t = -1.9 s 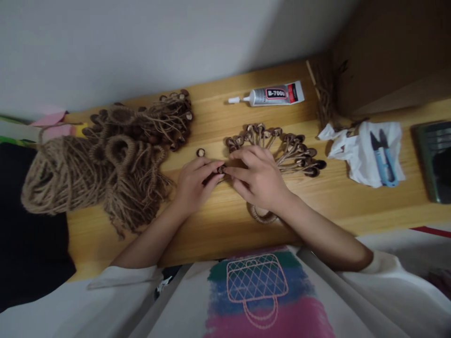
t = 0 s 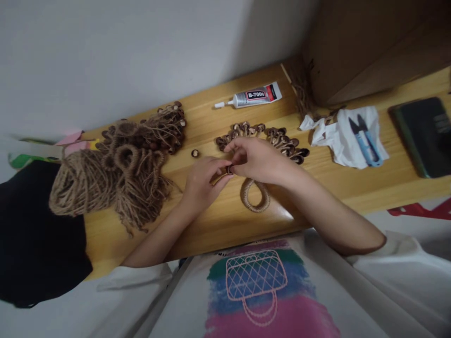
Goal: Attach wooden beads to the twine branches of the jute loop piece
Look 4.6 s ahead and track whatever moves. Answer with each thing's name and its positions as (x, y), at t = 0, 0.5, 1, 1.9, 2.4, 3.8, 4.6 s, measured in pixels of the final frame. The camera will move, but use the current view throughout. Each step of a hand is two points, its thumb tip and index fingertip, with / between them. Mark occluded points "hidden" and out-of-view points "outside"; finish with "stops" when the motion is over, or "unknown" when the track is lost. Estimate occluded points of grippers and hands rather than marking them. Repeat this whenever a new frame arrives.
dark brown wooden bead: (230, 170) (233, 170) (231, 170) (230, 170) (231, 171) (231, 172) (216, 161)
left hand: (234, 174)/(232, 166) (236, 174)/(233, 167) (235, 174)/(232, 168) (234, 174)/(232, 167) (235, 174)/(233, 168) (235, 175)/(233, 169) (218, 167)/(217, 160)
right hand: (234, 170)/(224, 156) (234, 172)/(226, 158) (232, 172)/(225, 158) (234, 172)/(225, 158) (233, 171)/(225, 158) (234, 174)/(224, 160) (252, 163)/(249, 151)

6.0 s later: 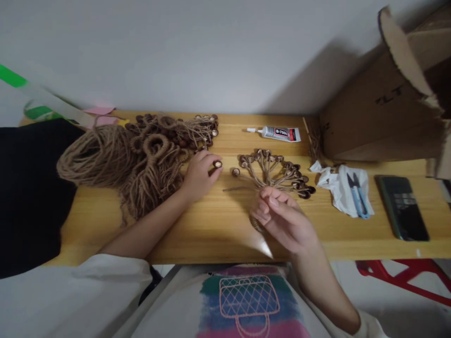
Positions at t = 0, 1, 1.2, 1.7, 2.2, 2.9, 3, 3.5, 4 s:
B-7000 glue tube: (279, 133) (279, 133) (279, 133) (279, 133) (279, 133) (279, 133) (281, 126) (333, 149) (394, 144)
left hand: (218, 167)/(221, 162) (217, 168)/(220, 162) (218, 169)/(221, 161) (218, 169)/(222, 164) (221, 167)/(222, 159) (272, 137)/(270, 131) (274, 135)/(273, 127) (324, 165)/(315, 143) (351, 166)/(326, 141)
right hand: (265, 197)/(263, 199) (270, 246)/(268, 250) (271, 231)/(271, 240) (292, 150)/(288, 159) (299, 129)/(300, 124) (315, 147)/(305, 146) (323, 142)/(309, 152) outside/(345, 92) unknown

